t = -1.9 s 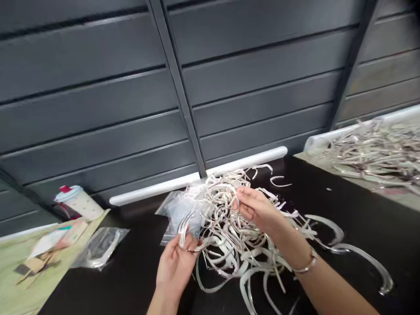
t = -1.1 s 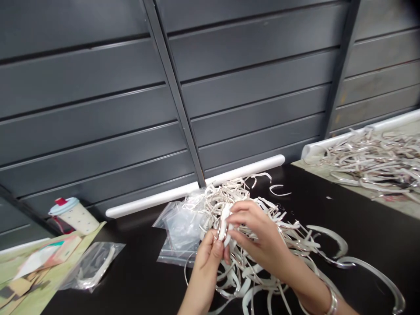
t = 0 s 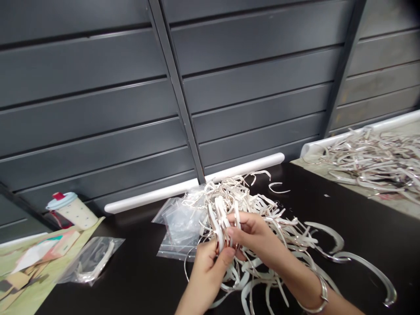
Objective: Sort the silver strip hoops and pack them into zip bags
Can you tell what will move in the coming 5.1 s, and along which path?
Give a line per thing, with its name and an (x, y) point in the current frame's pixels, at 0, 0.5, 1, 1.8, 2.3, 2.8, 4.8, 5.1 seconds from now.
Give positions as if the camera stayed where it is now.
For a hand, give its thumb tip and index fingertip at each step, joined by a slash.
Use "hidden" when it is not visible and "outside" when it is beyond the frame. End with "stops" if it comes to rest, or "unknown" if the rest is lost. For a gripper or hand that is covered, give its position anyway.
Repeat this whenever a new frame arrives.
bundle of silver strip hoops: (223, 220) (226, 220) (221, 220) (188, 214) (203, 217) (202, 221) (217, 216) (217, 219)
single silver strip hoop: hidden hidden hidden (221, 306) (239, 256) (224, 216) hidden hidden
left hand: (235, 243)/(245, 257) (239, 246)/(240, 263) (229, 238)/(233, 230) (199, 225)/(205, 219) (218, 236)/(217, 225) (221, 233)/(216, 221) (224, 234)/(230, 240) (229, 239)/(238, 252)
right hand: (224, 231)/(228, 241) (223, 230)/(232, 239) (223, 221)/(217, 222) (233, 305)/(233, 312) (223, 236)/(224, 243) (220, 229)/(222, 237) unknown

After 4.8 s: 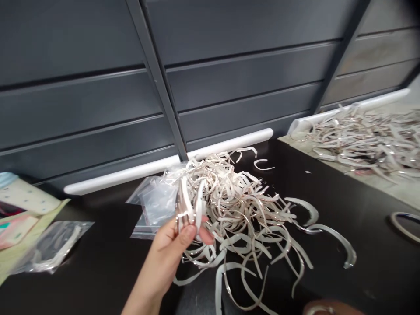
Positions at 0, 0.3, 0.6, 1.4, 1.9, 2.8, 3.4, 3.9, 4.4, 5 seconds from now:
bundle of silver strip hoops: (189, 203) (187, 207) (189, 209) (195, 206) (200, 206) (204, 223) (291, 183) (274, 180) (215, 195) (225, 191)
clear zip bag: (156, 204) (156, 204) (156, 204) (156, 204) (156, 204) (156, 204) (157, 203) (154, 208) (147, 218) (157, 215)
left hand: (195, 225)/(204, 230) (200, 233)/(211, 246) (200, 239)/(213, 244) (205, 239)/(207, 248) (209, 244)/(212, 242) (212, 245)/(216, 240) (165, 207)/(162, 201) unknown

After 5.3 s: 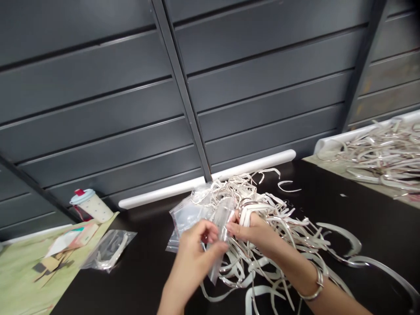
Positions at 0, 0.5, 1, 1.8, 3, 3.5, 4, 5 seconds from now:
bundle of silver strip hoops: (249, 214) (247, 218) (247, 217) (252, 216) (255, 253) (266, 253) (240, 231) (235, 222)
clear zip bag: (220, 232) (225, 235) (230, 241) (217, 252) (224, 236) (275, 272) (251, 247) (230, 217)
left hand: (217, 236)/(212, 236) (235, 249)/(222, 257) (234, 240)/(226, 249) (198, 235)/(212, 229) (234, 256)/(243, 239) (291, 310)/(282, 264) (225, 239)/(228, 239) (223, 220)/(226, 219)
right hand: (224, 226)/(231, 231) (225, 237)/(233, 241) (229, 234)/(233, 238) (228, 242)/(236, 250) (219, 254)/(210, 246) unknown

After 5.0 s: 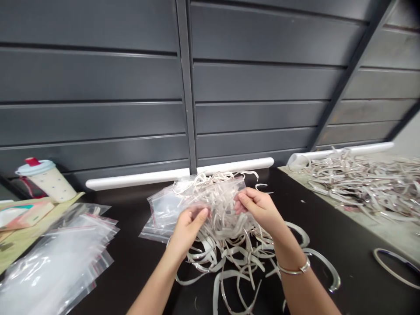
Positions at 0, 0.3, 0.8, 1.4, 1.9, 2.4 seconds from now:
bundle of silver strip hoops: (220, 213) (218, 208) (220, 201) (225, 216) (221, 221) (215, 206)
clear zip bag: (218, 207) (216, 205) (220, 202) (225, 216) (220, 220) (213, 205)
left hand: (209, 210)/(210, 209) (200, 206)/(204, 206) (202, 210)/(209, 209) (206, 205)/(205, 212) (217, 218)/(216, 224) (189, 202)/(188, 208)
right hand: (239, 193)/(236, 201) (238, 191)/(234, 198) (241, 204)/(242, 211) (238, 207)/(242, 215) (223, 214)/(225, 226) (229, 206)/(225, 200)

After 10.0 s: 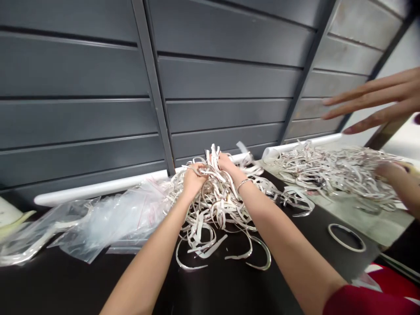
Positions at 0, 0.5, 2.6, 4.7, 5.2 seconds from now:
pile of silver strip hoops: (217, 194) (212, 203) (213, 199) (220, 199) (219, 200)
loose silver strip: hidden hidden (303, 211) (304, 225) (301, 230)
left hand: (206, 177)/(206, 171) (183, 219)/(171, 185) (229, 280)/(236, 251) (238, 256)/(235, 235) (237, 256)/(234, 235)
right hand: (211, 162)/(208, 163) (250, 205)/(253, 188) (258, 190)/(259, 191) (291, 216)/(295, 219) (287, 219)/(288, 218)

